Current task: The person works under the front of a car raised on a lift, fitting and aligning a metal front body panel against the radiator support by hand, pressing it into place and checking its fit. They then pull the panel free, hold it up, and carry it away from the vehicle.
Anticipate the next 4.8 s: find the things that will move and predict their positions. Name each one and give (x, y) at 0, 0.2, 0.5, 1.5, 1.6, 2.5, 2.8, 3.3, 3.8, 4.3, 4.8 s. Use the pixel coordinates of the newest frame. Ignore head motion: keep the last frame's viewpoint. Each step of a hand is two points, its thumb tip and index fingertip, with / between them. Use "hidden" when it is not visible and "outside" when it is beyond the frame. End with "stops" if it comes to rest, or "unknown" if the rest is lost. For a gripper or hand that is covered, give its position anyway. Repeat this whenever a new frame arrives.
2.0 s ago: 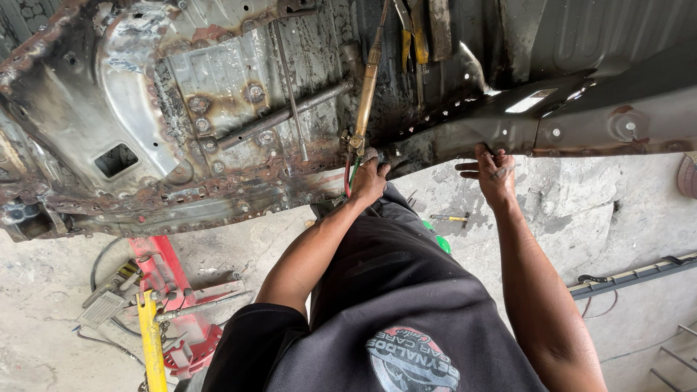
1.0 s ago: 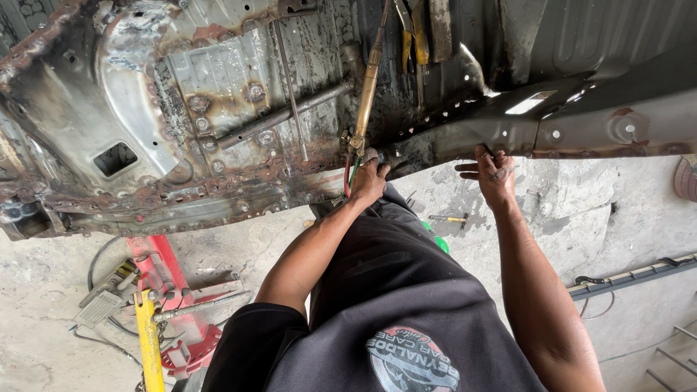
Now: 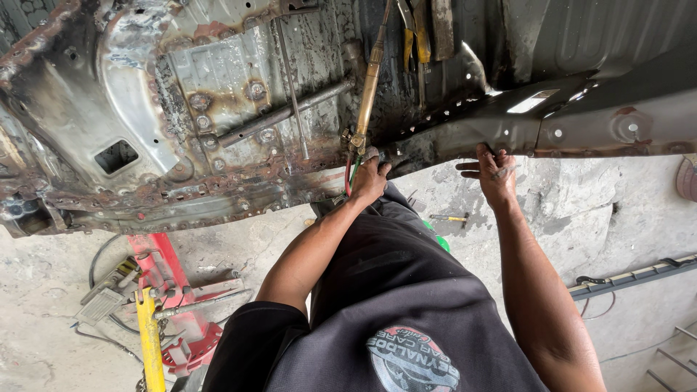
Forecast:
dark sheet-metal body panel: (473, 133) (473, 133) (473, 132) (470, 130) (470, 130) (470, 133) (470, 132) (466, 129) (448, 132) (458, 123) (462, 97)
left hand: (391, 163)/(383, 166) (391, 163)/(384, 168) (391, 163)/(384, 168) (390, 163)/(383, 166) (390, 163)/(383, 167) (388, 165)/(381, 163) (390, 164)/(384, 162) (389, 158)/(381, 161) (379, 165)/(363, 164) (464, 156)/(466, 102) (449, 133)/(451, 106)
right hand: (482, 143)/(473, 154) (481, 142)/(474, 155) (481, 142)/(472, 153) (479, 141)/(473, 155) (480, 141)/(473, 155) (478, 143)/(472, 157) (479, 142)/(473, 156) (476, 141)/(466, 152) (457, 144)/(449, 151) (406, 156)/(405, 151) (386, 147)/(390, 141)

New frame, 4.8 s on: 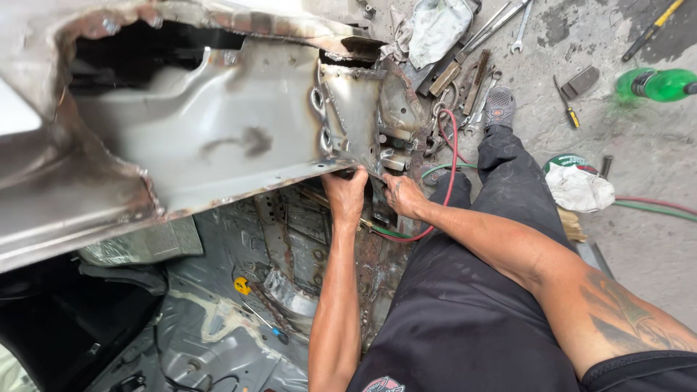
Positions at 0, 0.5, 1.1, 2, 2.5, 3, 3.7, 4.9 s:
dark sheet-metal body panel: (354, 114) (347, 118) (347, 116) (348, 117) (347, 115) (349, 117) (380, 126) (374, 126)
brass welding torch with hoses: (318, 199) (318, 199) (318, 199) (318, 199) (318, 199) (318, 199) (318, 199) (331, 213)
left hand: (361, 164)/(341, 152) (359, 165)/(354, 161) (359, 168)/(352, 162) (357, 169)/(348, 163) (357, 169)/(353, 163) (358, 169)/(355, 165) (385, 201)/(361, 188) (359, 216)/(348, 209)
right hand: (384, 188)/(383, 179) (385, 187)/(379, 176) (381, 194)/(377, 182) (376, 191)/(374, 180) (379, 191)/(375, 180) (380, 193)/(380, 183) (414, 149)/(407, 136) (387, 123)/(395, 122)

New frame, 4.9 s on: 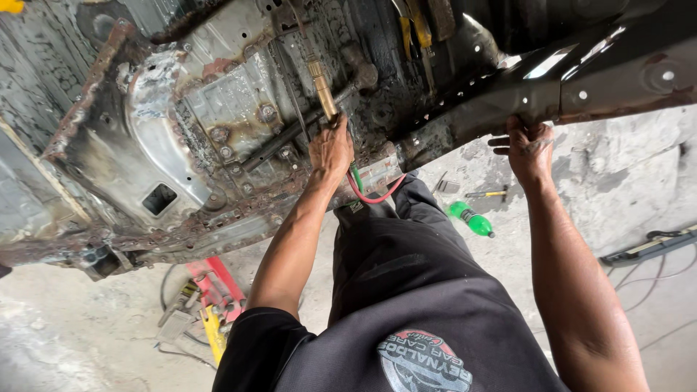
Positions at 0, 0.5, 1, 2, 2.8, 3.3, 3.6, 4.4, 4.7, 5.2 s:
left hand: (344, 131)/(341, 113) (409, 155)/(391, 147) (415, 151)/(410, 153) (414, 152)/(408, 148) (414, 151)/(406, 150) (415, 151)/(405, 148) (415, 151)/(405, 147) (415, 151)/(407, 148) (420, 157)/(413, 161) (421, 162)/(417, 170)

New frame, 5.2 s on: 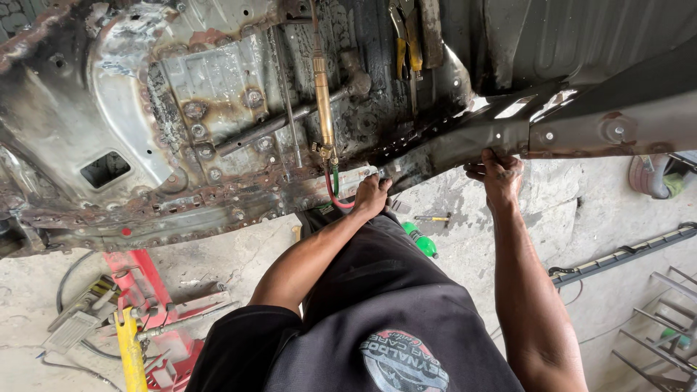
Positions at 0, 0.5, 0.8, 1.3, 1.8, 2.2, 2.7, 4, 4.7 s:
dark sheet-metal body panel: (468, 140) (467, 141) (469, 140) (468, 139) (469, 134) (457, 132) (425, 135) (454, 148) (443, 139)
left hand: (393, 178)/(387, 185) (390, 168)/(381, 171) (388, 175)/(383, 180) (389, 176)/(384, 182) (390, 173)/(384, 176) (383, 172)/(379, 175) (370, 191)/(368, 198) (379, 161)/(372, 159) (374, 162)/(370, 156)
right hand: (486, 148)/(480, 152) (483, 149)/(477, 153) (485, 149)/(478, 154) (486, 149)/(480, 153) (477, 147)/(472, 151) (470, 136)/(468, 141) (439, 143)/(441, 154) (451, 174)/(447, 170) (448, 168)/(444, 166)

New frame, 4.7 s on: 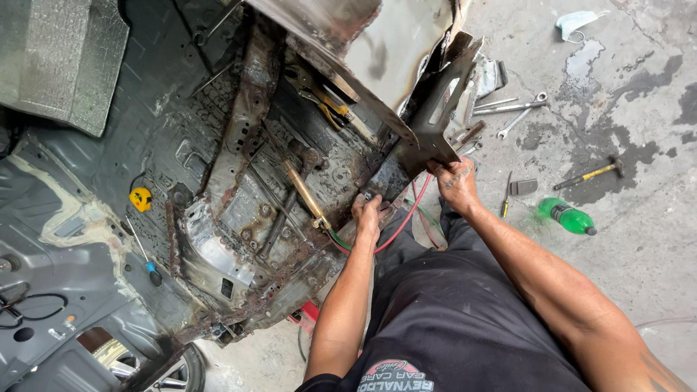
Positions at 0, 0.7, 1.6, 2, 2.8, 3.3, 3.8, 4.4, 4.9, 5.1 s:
dark sheet-metal body panel: (425, 133) (395, 105) (386, 108) (364, 101) (352, 108) (365, 104) (383, 105) (412, 107) (398, 104) (399, 110)
left hand: (379, 193)/(378, 189) (376, 203)/(351, 179) (384, 188)/(375, 173) (371, 197)/(367, 179) (354, 215)/(352, 198) (372, 200)/(367, 181) (364, 184)/(360, 174) (369, 184)/(368, 191) (357, 191)/(357, 194) (358, 195)/(357, 198)
right hand: (432, 164)/(430, 163) (406, 168)/(400, 139) (398, 171)/(396, 147) (393, 171)/(390, 143) (391, 173)/(391, 145) (399, 170)/(394, 141) (403, 171)/(400, 142) (414, 158)/(404, 126) (407, 165)/(400, 129) (409, 173)/(401, 137)

